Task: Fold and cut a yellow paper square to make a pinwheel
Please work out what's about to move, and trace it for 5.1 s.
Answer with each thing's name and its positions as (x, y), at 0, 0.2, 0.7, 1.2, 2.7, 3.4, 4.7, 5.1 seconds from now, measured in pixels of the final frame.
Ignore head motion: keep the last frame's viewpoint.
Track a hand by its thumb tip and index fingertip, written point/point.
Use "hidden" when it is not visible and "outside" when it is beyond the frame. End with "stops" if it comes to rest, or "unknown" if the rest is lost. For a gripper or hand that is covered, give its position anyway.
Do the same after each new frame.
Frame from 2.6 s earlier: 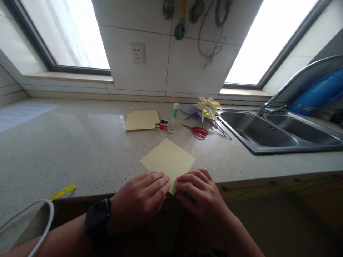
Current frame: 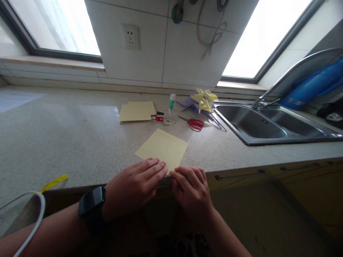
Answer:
left hand: (155, 184)/(169, 171) (154, 184)/(169, 170) (153, 184)/(168, 169) (154, 182)/(171, 170) (154, 183)/(168, 167) (154, 184)/(170, 167) (153, 188)/(169, 165) (152, 185)/(168, 164)
right hand: (175, 179)/(170, 174) (175, 179)/(172, 178) (174, 180)/(171, 177) (176, 180)/(172, 176) (173, 179)/(169, 167) (175, 179)/(171, 176) (172, 179)/(168, 166) (171, 179)/(168, 164)

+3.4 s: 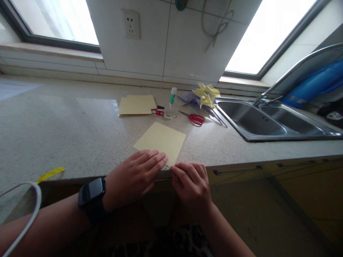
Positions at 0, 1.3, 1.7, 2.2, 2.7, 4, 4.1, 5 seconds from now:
left hand: (154, 177)/(170, 161) (153, 181)/(169, 159) (152, 178)/(168, 158) (153, 179)/(167, 157) (153, 179)/(168, 161) (152, 174)/(164, 152) (152, 175)/(164, 152) (151, 176)/(167, 155)
right hand: (175, 172)/(171, 169) (172, 173)/(168, 159) (171, 172)/(168, 158) (166, 173)/(166, 154) (167, 177)/(168, 153) (171, 181)/(167, 163) (171, 180)/(166, 165) (168, 180)/(165, 159)

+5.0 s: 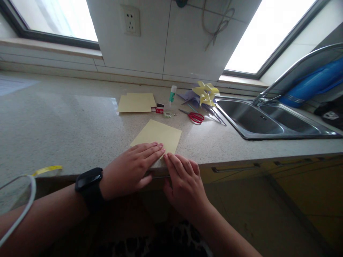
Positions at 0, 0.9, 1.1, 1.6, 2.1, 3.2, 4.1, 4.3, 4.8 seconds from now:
left hand: (151, 173)/(167, 152) (152, 173)/(165, 149) (153, 172)/(165, 149) (151, 172)/(165, 152) (151, 173)/(164, 152) (153, 171)/(163, 148) (155, 168)/(161, 157) stops
right hand: (167, 176)/(165, 156) (161, 177)/(161, 147) (163, 175)/(162, 149) (169, 174)/(164, 158) (170, 176)/(165, 159) (158, 175)/(160, 145) (167, 177)/(162, 156) (167, 173)/(162, 158) (168, 168)/(164, 166)

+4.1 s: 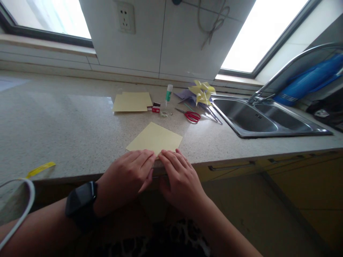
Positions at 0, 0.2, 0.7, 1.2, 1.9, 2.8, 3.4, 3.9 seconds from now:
right hand: (163, 177)/(158, 156) (163, 173)/(158, 158) (164, 167)/(160, 166) (163, 167)/(159, 166) (168, 168)/(164, 164) (164, 169)/(161, 155) (168, 172)/(162, 162) (170, 176)/(162, 165)

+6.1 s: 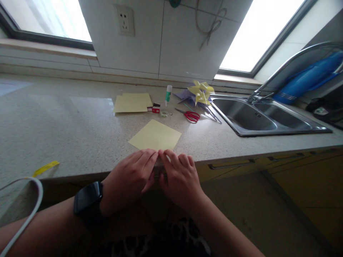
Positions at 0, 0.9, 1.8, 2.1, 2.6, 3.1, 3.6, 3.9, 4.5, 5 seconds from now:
yellow paper square: (155, 138) (160, 142) (159, 141) (160, 141) (161, 141) (162, 141) (163, 140) (163, 139) (164, 142) (165, 145)
left hand: (152, 171)/(159, 156) (153, 171)/(161, 158) (152, 170)/(161, 154) (156, 174)/(165, 154) (157, 174)/(163, 155) (159, 169)/(163, 155) (159, 167)/(165, 154) (161, 168)/(165, 153) (163, 172)/(168, 155) (160, 173)/(167, 158)
right hand: (163, 173)/(160, 152) (163, 172)/(161, 157) (164, 170)/(161, 152) (164, 171)/(162, 153) (164, 174)/(164, 150) (168, 170)/(166, 155) (169, 170)/(166, 153) (168, 169)/(166, 151) (171, 168)/(168, 156) (176, 168)/(172, 158)

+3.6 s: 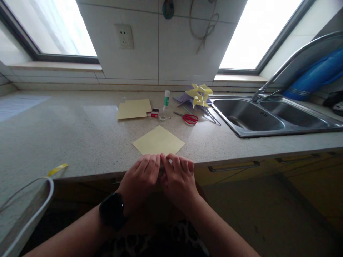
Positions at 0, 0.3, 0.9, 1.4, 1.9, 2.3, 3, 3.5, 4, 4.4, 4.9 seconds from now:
yellow paper square: (159, 143) (159, 143) (160, 146) (161, 148) (159, 146) (160, 147) (160, 148) (164, 149) stops
left hand: (155, 169)/(160, 157) (157, 170)/(161, 155) (158, 174)/(163, 158) (155, 175)/(162, 161) (156, 175)/(161, 159) (158, 173)/(162, 159) (160, 175)/(165, 161) (160, 172)/(164, 163) (159, 171)/(164, 163) (159, 170)/(164, 162) (161, 170)/(165, 160)
right hand: (164, 172)/(161, 156) (164, 170)/(162, 154) (166, 170)/(164, 158) (171, 170)/(167, 161) (170, 169)/(166, 157) (171, 169)/(167, 159) (169, 169)/(167, 160) (172, 168)/(170, 166) (176, 169)/(171, 165) (174, 167)/(170, 164) (173, 167)/(170, 162)

